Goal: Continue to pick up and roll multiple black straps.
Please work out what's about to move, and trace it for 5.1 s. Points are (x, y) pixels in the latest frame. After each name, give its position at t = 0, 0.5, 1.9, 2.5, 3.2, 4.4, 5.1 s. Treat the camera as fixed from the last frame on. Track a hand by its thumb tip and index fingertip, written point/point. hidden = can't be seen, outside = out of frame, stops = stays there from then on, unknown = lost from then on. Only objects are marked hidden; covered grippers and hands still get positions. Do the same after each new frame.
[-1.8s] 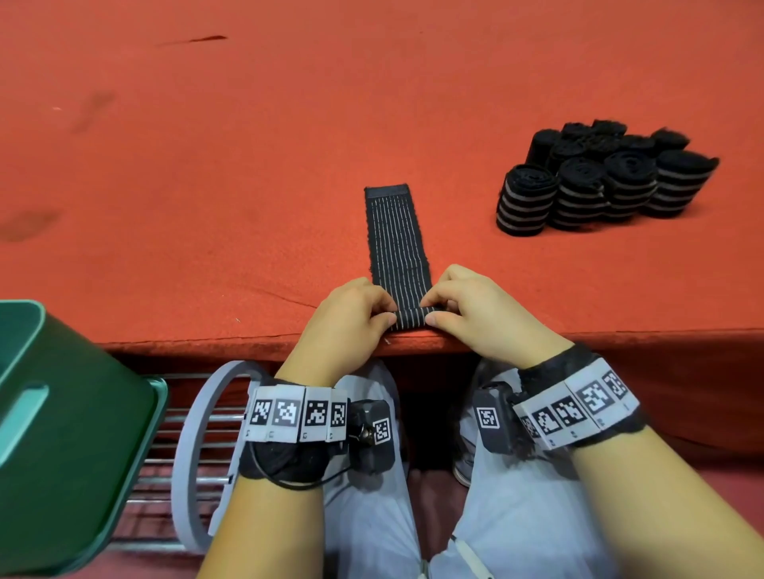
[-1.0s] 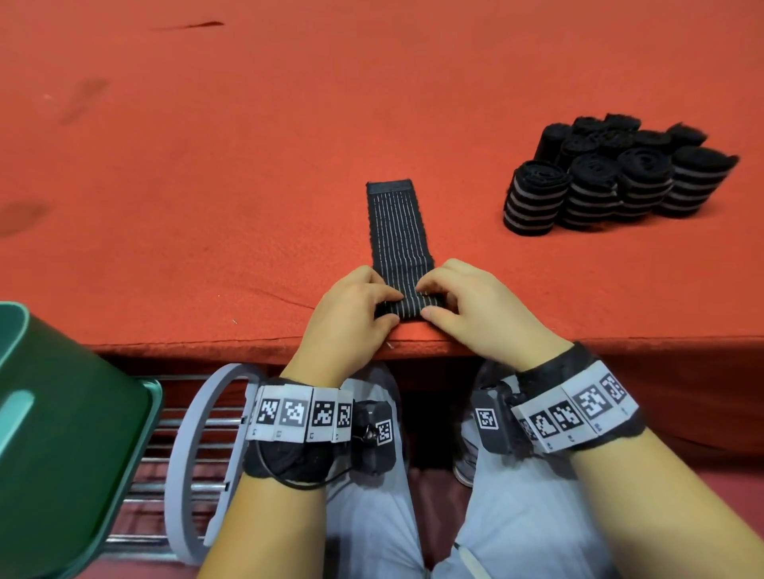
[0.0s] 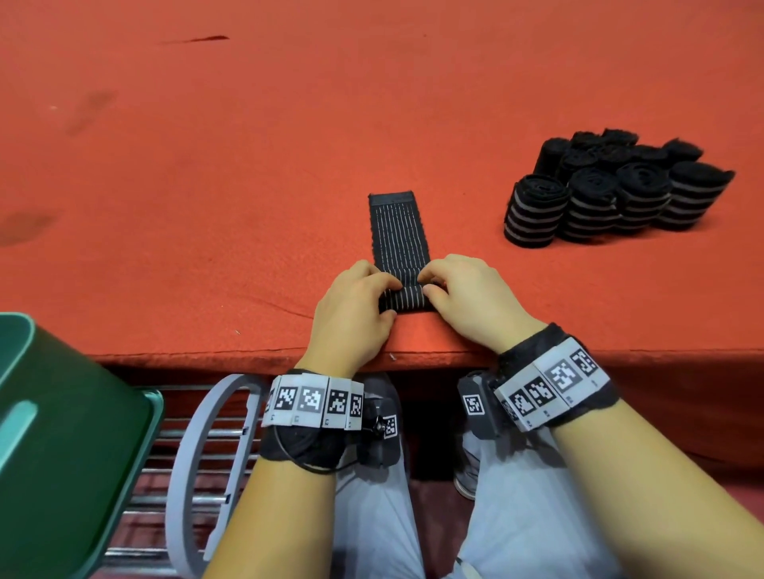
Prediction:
black strap with thin white stripes: (400, 253) (401, 256) (409, 281) (409, 280) (411, 286) (417, 300) (415, 296)
left hand: (393, 310)/(399, 284) (399, 309)/(402, 286) (410, 336)/(409, 317) (403, 318)/(401, 303) (410, 326)/(411, 313) (407, 335)/(410, 312) (409, 322)/(412, 295)
right hand: (424, 287)/(418, 283) (426, 312)/(415, 290) (434, 320)/(429, 312) (432, 331)/(425, 304) (431, 324)/(422, 303) (438, 335)/(432, 311) (433, 301)/(433, 291)

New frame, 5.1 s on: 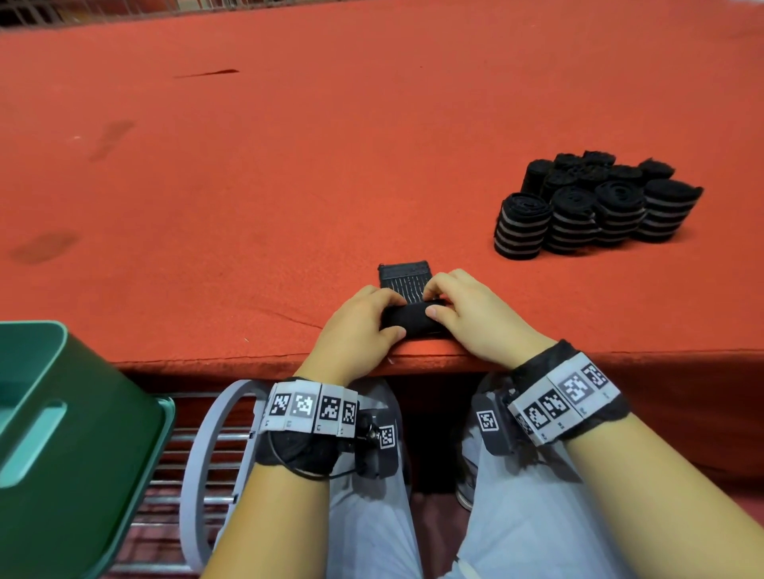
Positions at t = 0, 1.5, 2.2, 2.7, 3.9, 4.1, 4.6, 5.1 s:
black strap with thin white stripes: (409, 304) (417, 315) (416, 301) (412, 292) (498, 189) (551, 142) (631, 113) (619, 153)
left hand: (404, 328)/(407, 303) (405, 312)/(403, 302) (400, 299)/(401, 286) (395, 275)/(397, 279) (491, 211)/(483, 187) (543, 169)/(538, 146) (618, 137)/(615, 114) (599, 173)/(601, 164)
right hand: (427, 308)/(427, 300) (429, 321)/(431, 300) (424, 308)/(420, 283) (422, 280)/(419, 286) (507, 183)/(502, 164) (562, 141)/(556, 124) (646, 110)/(638, 95) (634, 150)/(621, 138)

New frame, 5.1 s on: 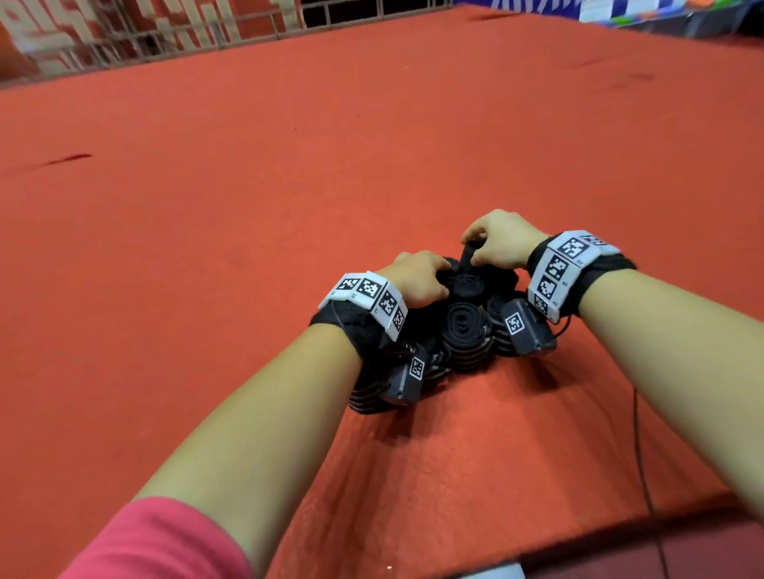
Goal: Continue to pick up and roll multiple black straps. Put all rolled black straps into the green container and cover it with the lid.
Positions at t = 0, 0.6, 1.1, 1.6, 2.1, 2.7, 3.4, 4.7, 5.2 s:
left hand: (444, 294)/(450, 273) (437, 289)/(438, 267) (365, 350)/(360, 310) (206, 371)/(209, 334) (129, 346)/(133, 321) outside outside outside outside/(276, 577)
right hand: (477, 258)/(465, 241) (461, 267)/(456, 239) (398, 332)/(389, 286) (255, 372)/(251, 327) (200, 349)/(186, 331) outside outside outside outside

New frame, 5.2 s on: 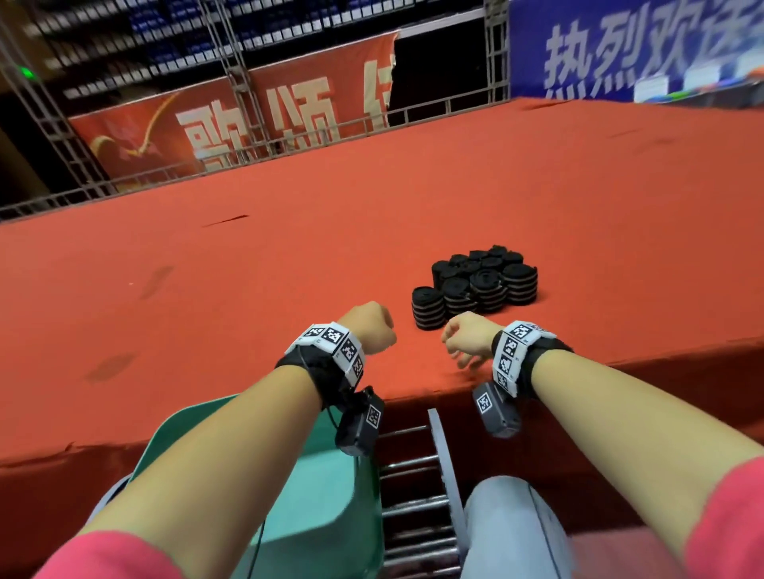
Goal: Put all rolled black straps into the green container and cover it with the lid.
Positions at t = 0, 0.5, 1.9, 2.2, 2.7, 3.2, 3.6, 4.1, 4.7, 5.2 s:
rolled black strap with gray stripes: (429, 308) (432, 307) (344, 326) (272, 385) (209, 466) (197, 507) (217, 496) (220, 524) (204, 558) (197, 551)
rolled black strap with gray stripes: (458, 297) (459, 296) (378, 312) (311, 370) (248, 449) (243, 487) (263, 485) (268, 505) (239, 534) (231, 535)
left hand: (390, 335)/(389, 329) (426, 303)/(424, 284) (348, 325)/(345, 302) (280, 382)/(281, 356) (215, 461)/(230, 424) (197, 500)/(216, 480) (213, 491)/(241, 469) (214, 522)/(243, 504) (205, 535)/(217, 536) (204, 532)/(217, 531)
right hand: (457, 349)/(446, 348) (468, 288)/(455, 275) (371, 316)/(352, 275) (300, 371)/(280, 323) (233, 448)/(225, 411) (239, 490)/(238, 473) (252, 492)/(257, 476) (248, 519)/(257, 504) (247, 529)/(247, 520) (241, 527)/(243, 522)

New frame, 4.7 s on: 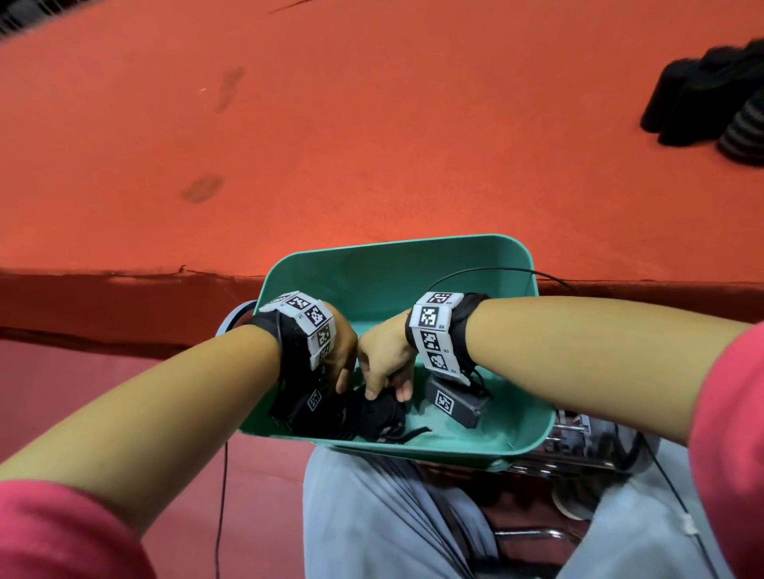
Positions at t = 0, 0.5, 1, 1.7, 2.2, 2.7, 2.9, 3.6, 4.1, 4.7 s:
rolled black strap with gray stripes: (335, 414) (329, 410) (311, 413) stops
rolled black strap with gray stripes: (382, 415) (377, 414) (364, 413) stops
rolled black strap with gray stripes: (746, 131) (746, 131) (746, 131) (746, 131) (746, 131) (762, 118) (750, 119) (688, 141) (519, 177) (371, 306)
rolled black strap with gray stripes: outside outside outside outside outside outside outside outside (618, 162) (451, 303)
left hand: (330, 387)/(339, 386) (329, 385)/(339, 383) (341, 288)/(352, 291) (672, 129)/(677, 101) (751, 136)/(738, 100) outside/(741, 95) outside/(736, 92) (731, 150)/(707, 104) (565, 166)/(530, 132) (387, 308)/(391, 280)
right hand: (376, 395)/(377, 388) (370, 392)/(371, 387) (368, 286)/(367, 287) (758, 106)/(736, 95) outside outside outside outside (592, 175)/(592, 129) (431, 316)/(426, 276)

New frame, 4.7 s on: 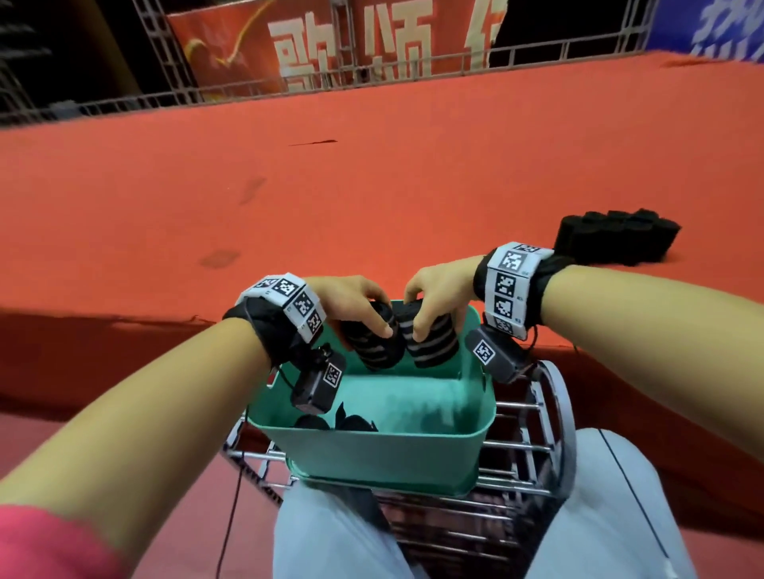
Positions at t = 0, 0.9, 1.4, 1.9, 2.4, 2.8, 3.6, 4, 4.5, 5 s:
rolled black strap with gray stripes: (374, 335) (393, 406) (399, 431) (405, 438) (403, 429) stops
rolled black strap with gray stripes: (431, 334) (437, 381) (436, 403) (440, 422) (449, 424) stops
rolled black strap: (587, 242) (587, 242) (587, 242) (587, 242) (587, 242) (587, 242) (587, 242) (587, 242) (586, 242) (568, 243)
rolled black strap: (612, 241) (612, 241) (612, 241) (612, 241) (612, 241) (612, 241) (612, 241) (612, 241) (606, 245) (588, 250)
left hand: (387, 334)/(389, 319) (401, 405)/(407, 392) (394, 429)/(411, 421) (386, 427)/(402, 427) (390, 384)/(394, 386) (409, 321)/(414, 324) (549, 242)/(548, 233) (576, 250)/(574, 224) (589, 255)/(581, 238) (580, 243)/(573, 233)
right hand: (418, 339)/(414, 318) (421, 391)/(429, 384) (425, 389)/(428, 387) (433, 406)/(436, 402) (411, 371)/(414, 368) (430, 305)/(434, 305) (613, 233)/(600, 220) (612, 243)/(605, 221) (606, 249)/(605, 236) (585, 238)/(577, 228)

